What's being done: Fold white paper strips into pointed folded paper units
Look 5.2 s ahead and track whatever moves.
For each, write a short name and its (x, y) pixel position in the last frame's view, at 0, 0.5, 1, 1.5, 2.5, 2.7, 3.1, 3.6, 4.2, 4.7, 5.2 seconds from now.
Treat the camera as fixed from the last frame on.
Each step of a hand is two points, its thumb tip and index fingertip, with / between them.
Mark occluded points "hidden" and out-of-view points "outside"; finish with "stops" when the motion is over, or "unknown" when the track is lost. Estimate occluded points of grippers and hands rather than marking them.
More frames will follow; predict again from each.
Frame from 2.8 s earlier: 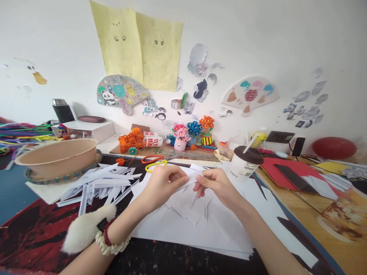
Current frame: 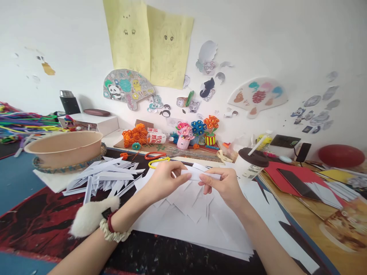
white paper strip: (198, 175) (199, 175) (201, 172) (201, 175) (203, 172) (204, 172) (202, 166) (196, 165) (198, 163) (204, 169) (200, 181)
left hand: (194, 175)/(189, 180) (198, 179)/(189, 185) (191, 173)/(180, 178) (191, 168)/(188, 178) (198, 172)/(196, 181) (197, 172)/(194, 182) (193, 167)/(191, 177) (191, 165)/(188, 173) (191, 165)/(188, 173) (199, 171)/(199, 188) (206, 180)/(198, 181)
right hand: (200, 176)/(200, 182) (199, 176)/(198, 182) (203, 172)/(204, 179) (199, 174)/(200, 181) (192, 178)/(191, 179) (193, 177)/(195, 176) (206, 169)/(212, 176) (199, 178)/(194, 179) (224, 159)/(221, 167) (205, 169)/(206, 180) (201, 171)/(195, 170)

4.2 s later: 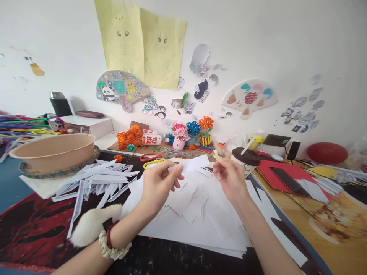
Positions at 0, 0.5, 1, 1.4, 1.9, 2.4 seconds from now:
white paper strip: (191, 164) (198, 170) (194, 182) (193, 179) (192, 191) (193, 191)
left hand: (184, 166)/(182, 175) (193, 172)/(193, 189) (199, 181)/(192, 182) (188, 175)/(190, 179) (185, 174)/(186, 175) (182, 174)/(191, 173)
right hand: (216, 159)/(214, 167) (198, 170)/(199, 181) (195, 172)/(189, 172) (198, 173)/(195, 180) (191, 178)/(190, 186) (193, 173)/(193, 186)

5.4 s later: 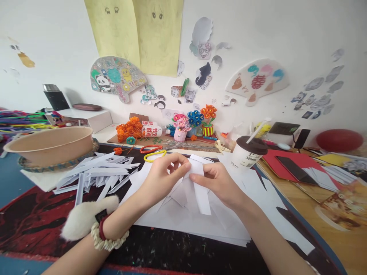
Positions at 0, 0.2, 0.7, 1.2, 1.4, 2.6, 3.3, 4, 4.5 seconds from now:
white paper strip: (198, 184) (200, 183) (201, 184) (201, 185) (199, 179) (199, 151) (192, 153) (192, 151) (195, 152)
left hand: (190, 163)/(187, 173) (190, 164)/(182, 177) (188, 167)/(181, 178) (189, 168)/(186, 176) (188, 165)/(184, 172) (194, 169)/(193, 170) (190, 169)/(190, 172) (188, 161)/(183, 170) (191, 163)/(183, 173)

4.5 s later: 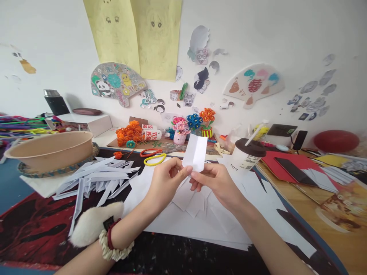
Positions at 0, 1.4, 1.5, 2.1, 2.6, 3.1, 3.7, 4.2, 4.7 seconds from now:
left hand: (191, 166)/(184, 176) (190, 168)/(185, 179) (189, 167)/(184, 179) (189, 166)/(188, 177) (193, 170)/(192, 183) (198, 174)/(195, 185) (196, 171)/(191, 183) stops
right hand: (191, 173)/(189, 178) (194, 169)/(194, 176) (194, 169)/(193, 174) (194, 169)/(195, 175) (196, 168)/(197, 175) (196, 168)/(198, 174) (196, 167)/(192, 175) (196, 166)/(195, 178) (197, 164)/(196, 178)

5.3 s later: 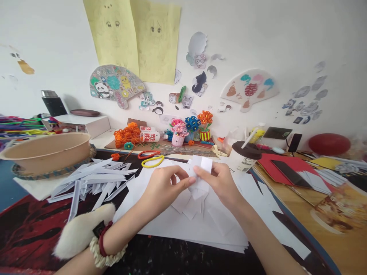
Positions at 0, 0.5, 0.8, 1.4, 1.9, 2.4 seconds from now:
white paper strip: (200, 176) (188, 184) stops
left hand: (194, 178)/(189, 185) (181, 168)/(182, 171) (180, 174)/(190, 170) (185, 168)/(187, 167) (185, 170)/(186, 174) (188, 171)/(187, 178)
right hand: (193, 168)/(193, 173) (189, 172)/(197, 185) (191, 168)/(194, 181) (189, 172)/(192, 183) (187, 178)/(190, 188) (188, 179)/(189, 186)

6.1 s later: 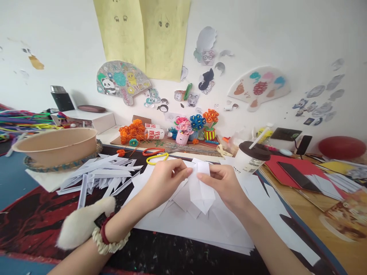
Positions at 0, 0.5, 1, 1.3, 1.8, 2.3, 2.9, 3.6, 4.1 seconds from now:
white paper strip: (201, 186) (200, 189) (201, 183) (197, 159) (200, 160) (203, 159) (200, 157) (203, 157) (199, 156)
left hand: (191, 169)/(185, 180) (191, 170)/(188, 178) (192, 172)/(186, 180) (190, 162)/(183, 166) (194, 168)/(190, 173) (197, 170)/(191, 180) (197, 171)/(193, 180) (185, 171)/(196, 171) (192, 168)/(187, 161)
right hand: (194, 180)/(196, 179) (193, 182)/(197, 189) unknown

